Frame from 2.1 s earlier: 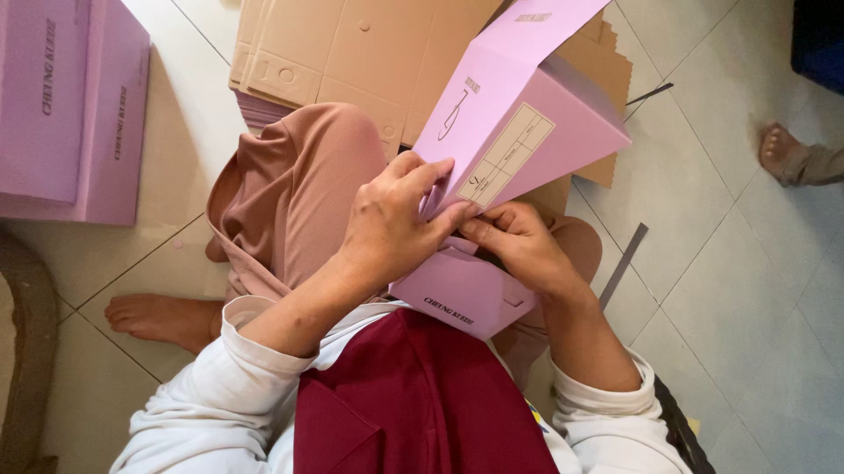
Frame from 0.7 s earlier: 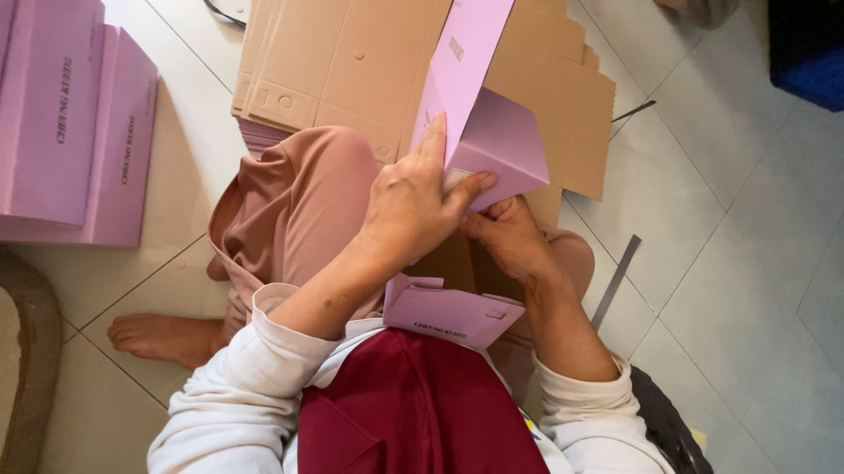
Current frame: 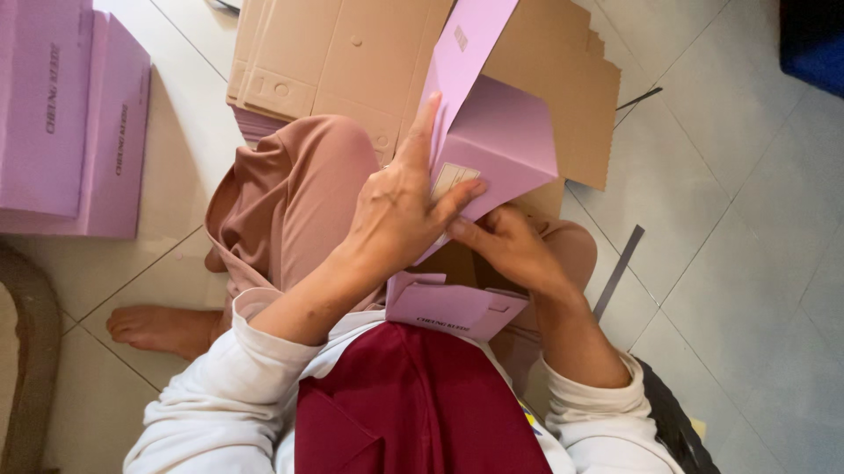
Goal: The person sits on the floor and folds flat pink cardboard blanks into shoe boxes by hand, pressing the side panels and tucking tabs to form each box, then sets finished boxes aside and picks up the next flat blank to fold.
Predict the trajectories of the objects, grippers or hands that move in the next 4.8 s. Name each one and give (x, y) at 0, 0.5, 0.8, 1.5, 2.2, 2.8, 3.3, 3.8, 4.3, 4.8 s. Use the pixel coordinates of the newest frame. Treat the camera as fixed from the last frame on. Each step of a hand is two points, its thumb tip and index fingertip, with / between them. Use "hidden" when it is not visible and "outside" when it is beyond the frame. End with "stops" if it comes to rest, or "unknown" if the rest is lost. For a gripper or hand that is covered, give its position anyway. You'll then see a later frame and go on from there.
pink cardboard shoe box: (475, 184) (472, 191) (456, 190) (481, 193) (480, 187) (486, 177) (488, 173) (491, 174) (487, 168) (488, 168)
left hand: (473, 187)/(425, 108) (416, 285)/(421, 274) (415, 282)/(419, 283) (449, 305)/(439, 289) (457, 292)/(447, 281) (452, 297)/(459, 267) (464, 280)/(466, 263) (461, 286)/(464, 272) (479, 257)/(464, 252) (473, 264)/(470, 254)
right hand: (452, 223)/(444, 212) (447, 298)/(456, 282) (445, 305)/(453, 296) (461, 315)/(467, 310) (460, 304)/(471, 301) (465, 307)/(470, 303) (462, 296)/(470, 299) (464, 295)/(472, 300) (472, 287)/(477, 291) (469, 286)/(474, 292)

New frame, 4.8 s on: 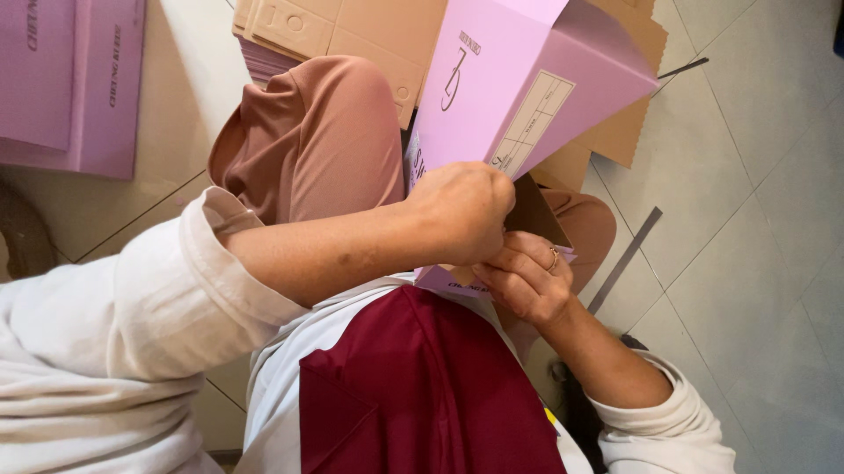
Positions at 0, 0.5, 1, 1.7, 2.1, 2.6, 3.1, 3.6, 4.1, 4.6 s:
pink cardboard shoe box: (512, 134) (513, 134) (513, 137) (518, 164) (519, 168) (534, 182) (526, 177) (536, 174) (525, 173) (500, 163)
left hand: (485, 235)/(482, 225) (460, 243)/(463, 232) (462, 244)/(461, 236) (483, 282)/(458, 269) (468, 287)/(446, 272) (460, 275)/(453, 267) (449, 266)/(452, 258) (452, 268)/(451, 262) (434, 278)/(450, 256) (437, 266)/(431, 268)
right hand: (479, 258)/(483, 264) (473, 249)/(478, 257) (480, 268)/(484, 257) (466, 262)/(449, 233) (460, 276)/(456, 259) (465, 273)/(467, 274) (459, 261)/(459, 237) (462, 266)/(455, 267) (461, 259)/(455, 236) (460, 278)/(458, 255)

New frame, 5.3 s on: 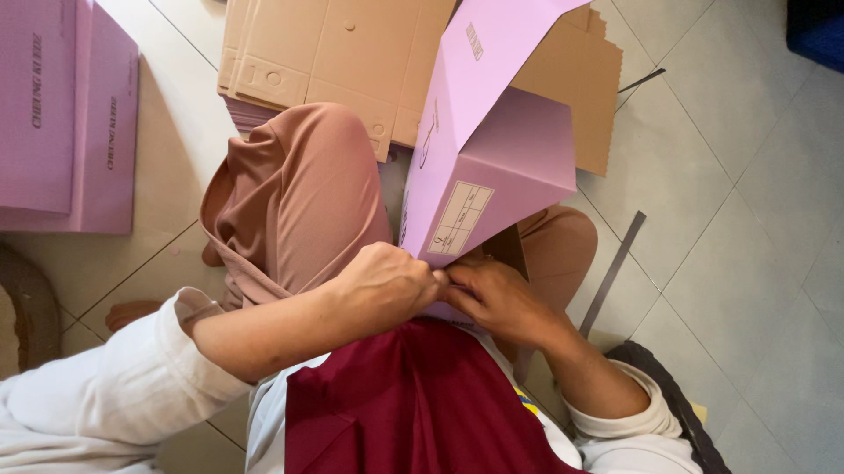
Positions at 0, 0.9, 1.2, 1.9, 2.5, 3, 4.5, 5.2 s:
pink cardboard shoe box: (477, 184) (390, 164) (382, 167) (374, 172) (359, 185) (360, 194) (429, 185) (433, 187)
left hand: (426, 286)/(419, 283) (360, 216)/(338, 227) (327, 207)/(312, 222) (228, 168)/(218, 211) (233, 174)/(238, 210) (256, 181)/(222, 124) (122, 240)/(207, 29) (174, 191)/(259, 83)
right hand: (439, 294)/(443, 287) (502, 162)/(494, 158) (506, 167)/(507, 155) (546, 227)/(548, 209) (511, 237)/(505, 201) (504, 271)/(513, 211) (563, 198)/(693, 141) (632, 218)/(668, 154)

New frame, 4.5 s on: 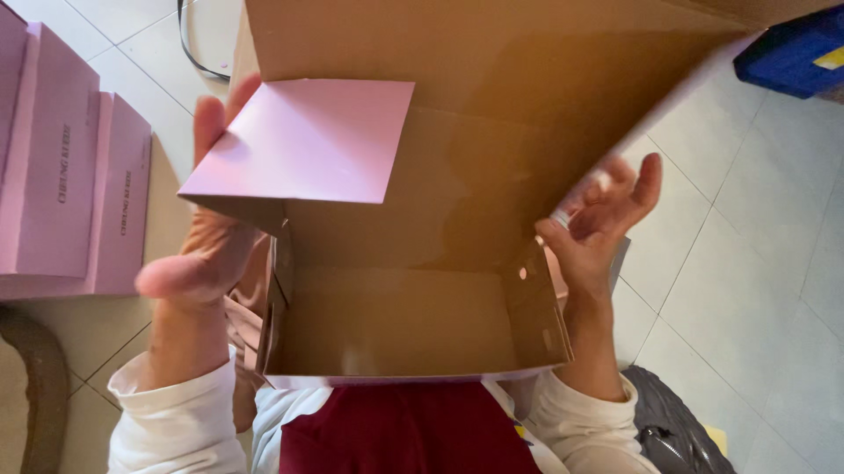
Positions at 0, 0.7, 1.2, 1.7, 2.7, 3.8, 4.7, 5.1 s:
pink cardboard shoe box: (415, 224) (418, 224) (411, 235) (396, 234) (402, 237) (392, 241) (391, 248) (394, 251)
left hand: (136, 292)/(213, 107) (185, 242)/(258, 147) (77, 170)/(172, 115) (125, 174)/(233, 115) (253, 131)/(264, 99) (259, 139)/(287, 81) (328, 228)/(334, 157) (325, 203)/(331, 151)
right hand: (544, 227)/(653, 165) (609, 239)/(630, 178) (648, 208)/(660, 180) (611, 178)/(635, 153) (638, 184)/(670, 138) (548, 224)/(521, 177) (524, 189)/(531, 124) (540, 193)/(527, 113)

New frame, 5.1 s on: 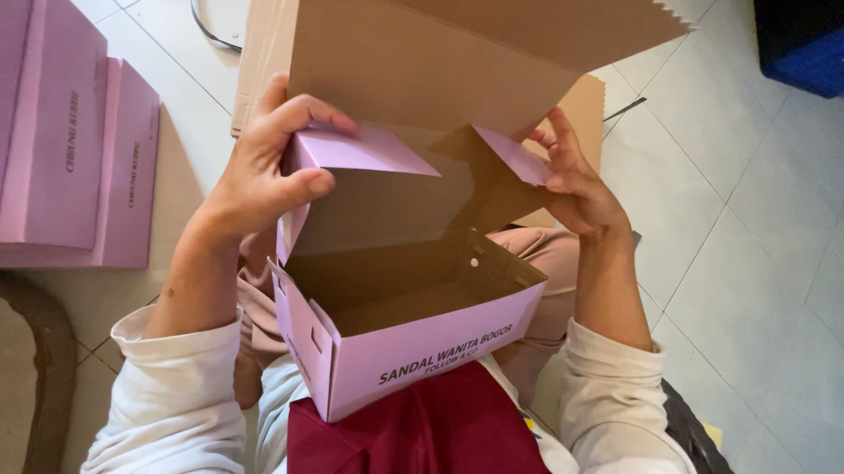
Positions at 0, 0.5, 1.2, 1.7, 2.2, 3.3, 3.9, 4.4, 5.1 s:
pink cardboard shoe box: (402, 237) (437, 189) (439, 193) (442, 190) (460, 210) (443, 199) (454, 211) (453, 212) (440, 195)
left hand: (336, 185)/(342, 132) (279, 216)/(311, 77) (297, 221)/(255, 20) (299, 227)/(284, 16) (318, 215)/(331, 170) (351, 211)/(307, 156) (352, 212)/(323, 145) (348, 182)/(350, 135) (337, 176)/(317, 164)
right hand: (553, 184)/(545, 101) (610, 269)/(732, 138) (584, 267)/(704, 167) (579, 259)/(691, 161) (607, 200)/(630, 199) (548, 232)/(625, 133) (575, 199)/(621, 171) (592, 196)/(624, 172) (595, 199)/(619, 189)

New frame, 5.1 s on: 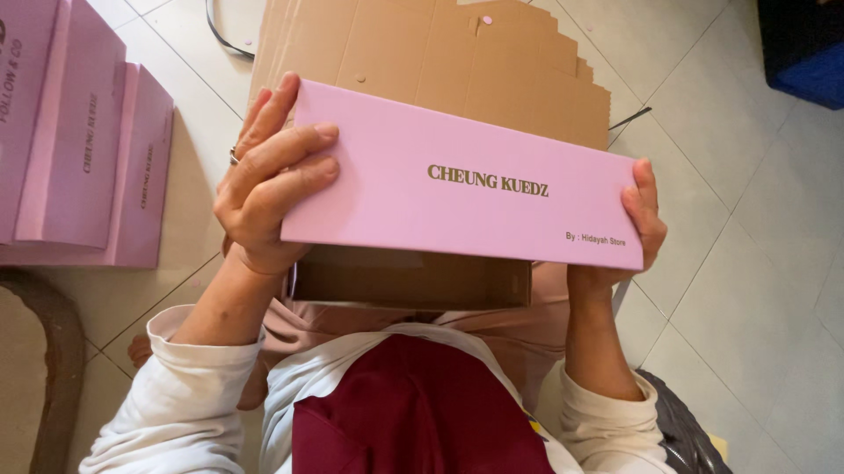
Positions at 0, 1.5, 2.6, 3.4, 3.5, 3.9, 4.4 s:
pink cardboard shoe box: (446, 200) (444, 179) (439, 209) (403, 246) (383, 260) (364, 259) (349, 244)
left hand: (346, 180)/(326, 167) (306, 141)/(307, 92) (289, 152)/(309, 117) (222, 209)/(267, 173) (216, 231)/(243, 182) (246, 265)/(232, 192) (303, 346)/(302, 253)
right hand: (600, 206)/(624, 196) (572, 202)/(585, 181) (528, 199)/(534, 179) (550, 271)/(524, 250) (538, 279)/(507, 260) (522, 262)/(508, 219) (517, 231)/(498, 203)

